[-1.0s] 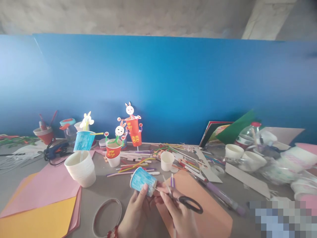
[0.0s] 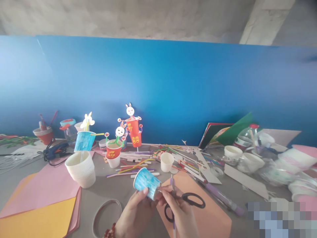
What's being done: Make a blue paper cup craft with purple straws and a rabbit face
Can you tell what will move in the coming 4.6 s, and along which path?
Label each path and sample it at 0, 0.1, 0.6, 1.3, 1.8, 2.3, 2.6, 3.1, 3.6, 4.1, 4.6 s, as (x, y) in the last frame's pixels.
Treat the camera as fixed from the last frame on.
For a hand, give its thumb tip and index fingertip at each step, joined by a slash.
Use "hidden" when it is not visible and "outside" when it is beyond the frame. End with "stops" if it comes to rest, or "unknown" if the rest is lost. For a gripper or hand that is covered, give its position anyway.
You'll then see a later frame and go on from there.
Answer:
black-handled scissors: (178, 201) (178, 201) (179, 202) (179, 201) (179, 205) (178, 200) (179, 205) (176, 213) (176, 200) (178, 203) (175, 211)
left hand: (150, 186)/(155, 191) (148, 185)/(156, 188) (150, 186)/(157, 189) (151, 185)/(156, 195) (151, 185)/(158, 188) (151, 188)/(158, 191) (145, 181)/(155, 182) (150, 185)/(159, 183) (151, 188)/(157, 185) (149, 184)/(159, 183) (147, 185)/(156, 185)

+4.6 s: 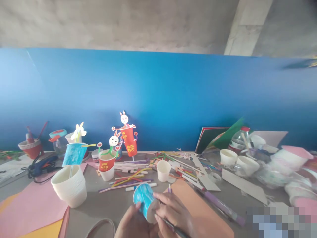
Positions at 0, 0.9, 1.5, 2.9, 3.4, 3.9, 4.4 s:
black-handled scissors: (173, 227) (174, 221) (173, 214) hidden (174, 223) stops
right hand: (159, 212)/(156, 220) (158, 213)/(155, 219) (158, 208)/(153, 202) unknown

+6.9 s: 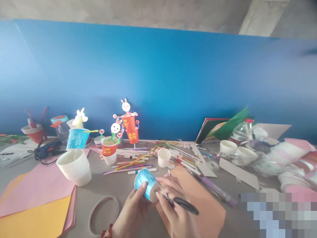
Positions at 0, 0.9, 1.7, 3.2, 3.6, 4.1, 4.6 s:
blue-colored paper cup: (148, 184) (145, 188) (152, 197) (150, 199) (148, 195) (144, 182) (146, 186)
black-handled scissors: (174, 200) (189, 188) (182, 186) (178, 193) (179, 205) (181, 205) (178, 214)
left hand: (148, 181)/(154, 180) (147, 187)/(146, 171) (152, 193)/(156, 183) (150, 188)/(148, 194) (149, 188)/(148, 194) stops
right hand: (161, 192)/(155, 194) (174, 180)/(170, 189) (166, 179)/(159, 178) (162, 190)/(158, 190) (161, 195)/(157, 197) (160, 195)/(156, 195) (159, 198)/(153, 202)

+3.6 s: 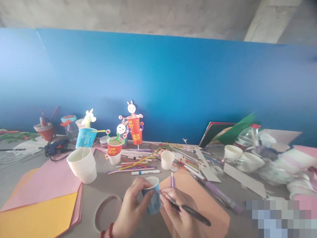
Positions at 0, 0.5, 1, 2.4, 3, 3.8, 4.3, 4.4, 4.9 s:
blue-colored paper cup: (152, 196) (148, 182) (150, 186) (153, 183) (158, 192) (156, 177) (160, 184) (160, 185) (157, 174)
black-handled scissors: (182, 207) (185, 207) (182, 215) (191, 206) (188, 212) (190, 200) (190, 193) (188, 196) (189, 193)
left hand: (153, 189)/(152, 194) (150, 191)/(155, 195) (151, 189)/(153, 195) (158, 183)/(159, 192) (160, 179)/(160, 187) (158, 182)/(161, 187) (159, 184)/(163, 180) (159, 183)/(164, 183) (160, 184)/(169, 182)
right hand: (164, 196)/(161, 197) (164, 196)/(160, 196) (163, 199)/(157, 202) (170, 192)/(163, 192) (169, 191)/(164, 192) unknown

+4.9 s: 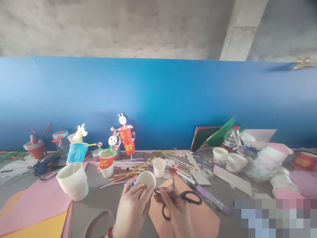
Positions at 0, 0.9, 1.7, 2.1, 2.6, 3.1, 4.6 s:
blue-colored paper cup: (146, 182) (145, 212) (151, 184) (154, 181) (153, 179) (152, 178) (144, 188)
black-handled scissors: (175, 198) (175, 215) (176, 205) (177, 210) (176, 205) (177, 200) (176, 194)
left hand: (148, 192)/(157, 189) (146, 193)/(154, 202) (149, 193)/(154, 192) (149, 192)/(150, 198) (151, 195)/(152, 199) (152, 195)/(154, 198) (147, 194)/(138, 174)
right hand: (161, 189)/(159, 194) (158, 201)/(156, 213) (159, 194)/(158, 202) (162, 197)/(156, 203) (159, 196)/(156, 203) (161, 193)/(159, 198) (160, 189)/(161, 197)

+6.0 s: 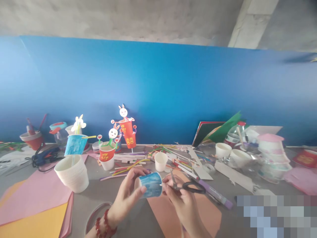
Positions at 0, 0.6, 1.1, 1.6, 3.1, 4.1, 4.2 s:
blue-colored paper cup: (150, 185) (149, 192) (151, 192) (154, 186) (151, 176) (155, 189) (155, 189)
black-handled scissors: (180, 187) (178, 188) (184, 189) (180, 189) (175, 194) (179, 202) (179, 202)
left hand: (145, 184)/(145, 177) (151, 189)/(150, 176) (149, 187)/(145, 178) (150, 188)/(150, 193) (150, 191)/(150, 199) (153, 191)/(155, 195) (152, 191)/(155, 195)
right hand: (165, 183)/(164, 189) (163, 184)/(167, 193) (167, 182)/(169, 192) (164, 184)/(165, 192) (161, 187)/(160, 194) (162, 190)/(160, 199) (162, 190)/(160, 199)

